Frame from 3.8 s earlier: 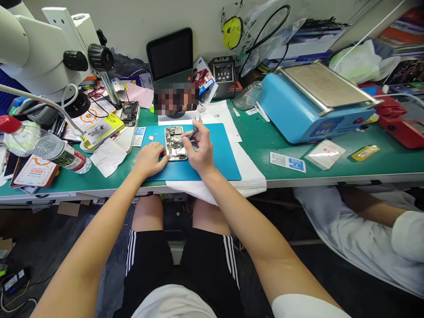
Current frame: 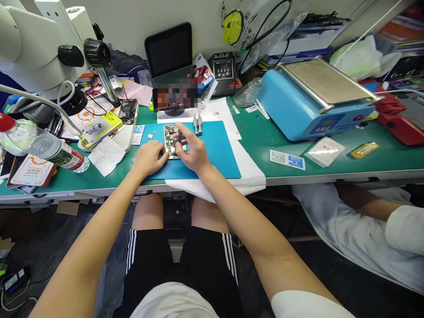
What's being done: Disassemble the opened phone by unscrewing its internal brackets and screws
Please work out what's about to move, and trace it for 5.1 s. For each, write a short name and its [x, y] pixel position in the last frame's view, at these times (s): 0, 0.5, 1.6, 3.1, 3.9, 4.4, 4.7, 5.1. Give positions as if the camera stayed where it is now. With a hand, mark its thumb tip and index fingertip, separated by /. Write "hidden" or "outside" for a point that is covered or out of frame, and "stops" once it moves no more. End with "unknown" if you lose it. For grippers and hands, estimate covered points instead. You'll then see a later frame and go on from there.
gray precision screwdriver: [180, 138] [179, 137] [184, 133] [186, 135] [187, 133] [185, 133] stops
left hand: [167, 152]/[163, 155] [167, 152]/[164, 155] [168, 153]/[166, 151] [162, 149]/[163, 150] [158, 146]/[160, 147] [172, 160]/[160, 163] stops
right hand: [178, 143]/[175, 124] [175, 143]/[174, 124] [176, 141]/[183, 122] [179, 140]/[186, 122] [180, 138]/[187, 120] [179, 140]/[185, 121] [177, 140]/[183, 121] [176, 137]/[181, 118]

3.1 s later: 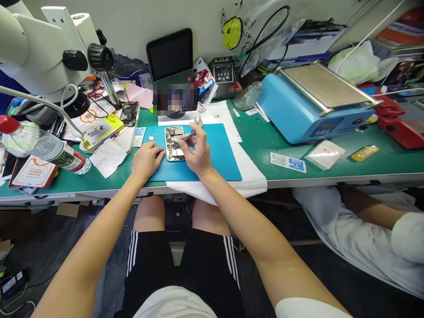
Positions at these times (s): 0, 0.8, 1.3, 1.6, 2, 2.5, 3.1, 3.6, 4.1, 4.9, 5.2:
gray precision screwdriver: [187, 137] [189, 135] [187, 136] [184, 136] [184, 134] [179, 136] [174, 138] [172, 140] stops
left hand: [164, 151]/[164, 151] [160, 148]/[161, 149] [173, 161]/[161, 165] stops
right hand: [180, 143]/[188, 125] [182, 140]/[188, 123] [180, 142]/[186, 124] [179, 142]/[184, 123] [178, 139]/[183, 120] [174, 143]/[176, 125] [169, 146]/[168, 129] [168, 146]/[165, 132] stops

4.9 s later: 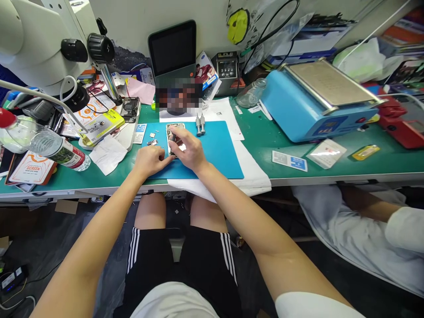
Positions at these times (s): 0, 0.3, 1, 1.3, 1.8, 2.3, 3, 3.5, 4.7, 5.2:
gray precision screwdriver: [174, 138] [173, 139] [173, 138] [174, 139] [174, 138] [176, 137] [174, 136] [179, 133] stops
left hand: [173, 157]/[161, 163] [174, 158]/[160, 163] [172, 156]/[160, 163] [172, 156]/[160, 163] [171, 156]/[160, 163] [172, 156]/[160, 162] [172, 156]/[160, 163] [165, 153]/[165, 149] [161, 149]/[160, 149] [161, 149]/[161, 149]
right hand: [171, 144]/[167, 129] [170, 144]/[166, 129] [169, 142]/[166, 127] [172, 142]/[166, 126] [170, 142]/[167, 126] [173, 141]/[170, 123] [171, 142]/[169, 124] [174, 139]/[178, 120] stops

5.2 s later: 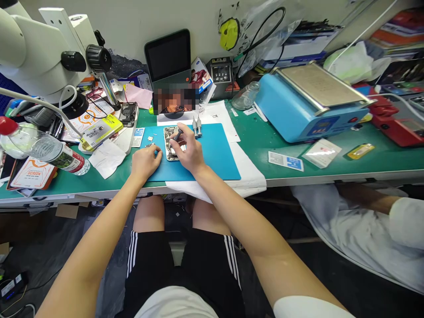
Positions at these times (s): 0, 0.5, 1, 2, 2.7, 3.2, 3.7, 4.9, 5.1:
gray precision screwdriver: [178, 135] [179, 135] [178, 135] [182, 132] [186, 123] [182, 109] [173, 100] [201, 116] [199, 115]
left hand: [160, 151]/[160, 152] [160, 151]/[160, 151] [160, 151]/[159, 152] [157, 147]/[157, 150] [182, 177]/[180, 163] [190, 192]/[195, 171] [191, 194]/[197, 169] unknown
right hand: [172, 142]/[175, 124] [173, 142]/[176, 124] [173, 142]/[176, 123] [174, 139]/[180, 121] [178, 135]/[182, 122] [179, 136]/[178, 130] [185, 139]/[182, 130] [212, 129]/[202, 128] [210, 130]/[202, 130]

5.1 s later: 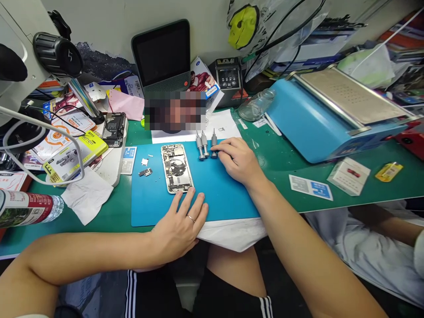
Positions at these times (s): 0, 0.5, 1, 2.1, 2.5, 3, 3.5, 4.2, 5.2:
gray precision screwdriver: [205, 144] [205, 144] [205, 143] [207, 143] [221, 150] [245, 155] [231, 158] [225, 158] [198, 169]
right hand: [218, 151]/[208, 151] [212, 155]/[206, 152] [209, 158]/[203, 153] [213, 155]/[210, 152] [225, 152]/[223, 148] [264, 155]/[262, 154] [251, 145]/[245, 148] [219, 161]/[226, 150] [194, 175]/[211, 155]

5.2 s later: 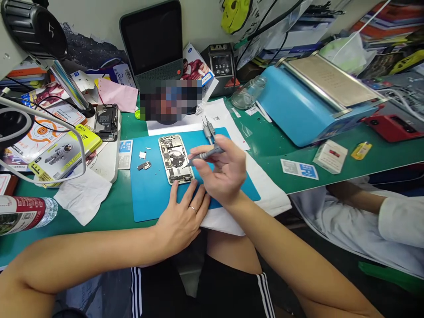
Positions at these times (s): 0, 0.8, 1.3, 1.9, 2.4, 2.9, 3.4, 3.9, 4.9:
gray precision screwdriver: [206, 155] [194, 155] [197, 154] [189, 164] [182, 169] [186, 171] [186, 171] [186, 170] [183, 167]
left hand: [202, 222]/[211, 195] [197, 213]/[209, 196] [195, 214]/[210, 195] [194, 212]/[209, 198] [193, 213]/[208, 200] [194, 217]/[207, 200] [193, 217]/[206, 201] [194, 217]/[205, 201] [196, 214]/[208, 199]
right hand: [198, 163]/[218, 138] [186, 164]/[197, 139] [188, 163]/[203, 137] [181, 173]/[191, 149] [178, 176]/[186, 157] [180, 175]/[184, 159] [179, 175]/[182, 160] [176, 175]/[181, 157] [181, 172]/[183, 154]

